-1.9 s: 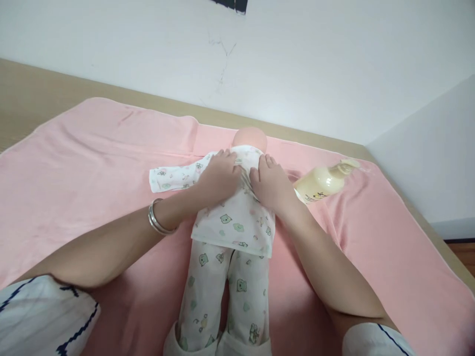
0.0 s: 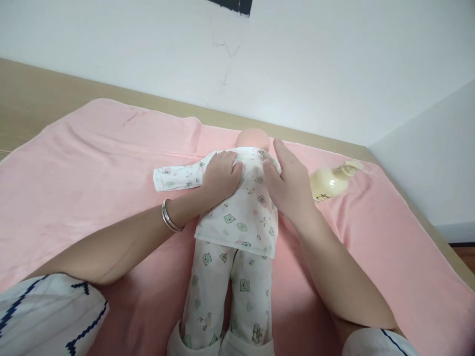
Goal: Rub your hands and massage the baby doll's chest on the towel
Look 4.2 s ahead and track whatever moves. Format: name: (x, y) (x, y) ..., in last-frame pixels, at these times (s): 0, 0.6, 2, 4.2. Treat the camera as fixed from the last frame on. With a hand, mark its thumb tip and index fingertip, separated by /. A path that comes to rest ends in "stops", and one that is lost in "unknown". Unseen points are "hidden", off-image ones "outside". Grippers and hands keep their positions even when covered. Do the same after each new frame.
left hand: (237, 162)/(240, 167) (237, 162)/(238, 170) (238, 162)/(240, 168) (262, 108)/(303, 135)
right hand: (269, 162)/(266, 140) (259, 171)/(256, 149) (253, 174)/(256, 157) (329, 138)/(325, 143)

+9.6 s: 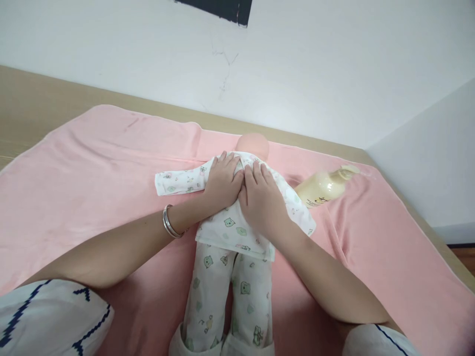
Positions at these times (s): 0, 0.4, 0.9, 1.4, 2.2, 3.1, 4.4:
left hand: (238, 168)/(240, 159) (244, 177)/(246, 168) (244, 174)/(240, 178) (242, 167)/(241, 176) (242, 175)/(246, 178) (235, 176)/(236, 184) (241, 167)/(240, 174)
right hand: (243, 182)/(246, 165) (253, 168)/(256, 165) (253, 174)/(254, 171) (251, 183)/(254, 168) (248, 175)/(257, 159) (247, 183)/(252, 166) (251, 176)/(248, 175)

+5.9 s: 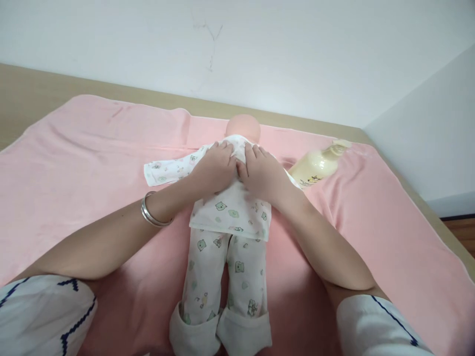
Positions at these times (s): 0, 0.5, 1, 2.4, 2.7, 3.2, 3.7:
left hand: (231, 157)/(236, 162) (236, 161)/(242, 163) (232, 153)/(235, 146) (239, 163)/(240, 167) (232, 155)/(231, 165) (232, 156)/(238, 160) (230, 153)/(234, 147)
right hand: (239, 160)/(246, 144) (245, 153)/(251, 146) (241, 156)/(246, 144) (247, 152)/(246, 157) (243, 162)/(246, 176) (241, 160)/(246, 148) unknown

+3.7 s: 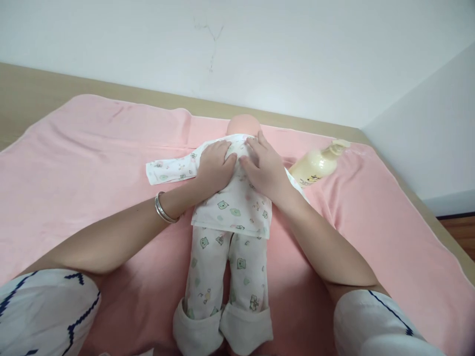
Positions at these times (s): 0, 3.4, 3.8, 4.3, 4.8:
left hand: (232, 152)/(235, 147) (316, 106)/(334, 124) (307, 112)/(326, 128) (289, 112)/(300, 128) (228, 73)/(250, 92)

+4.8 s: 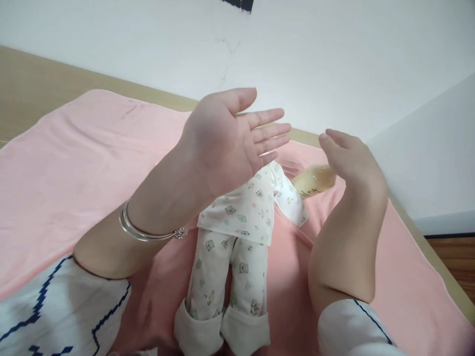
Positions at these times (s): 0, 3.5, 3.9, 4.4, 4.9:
left hand: (253, 96)/(266, 109) (221, 99)/(231, 107) (242, 147)/(249, 151) (234, 161)/(239, 153) (234, 161)/(242, 154)
right hand: (322, 135)/(322, 132) (250, 169)/(242, 131) (250, 159)/(235, 151) (244, 172)/(243, 156) (245, 170)/(254, 152)

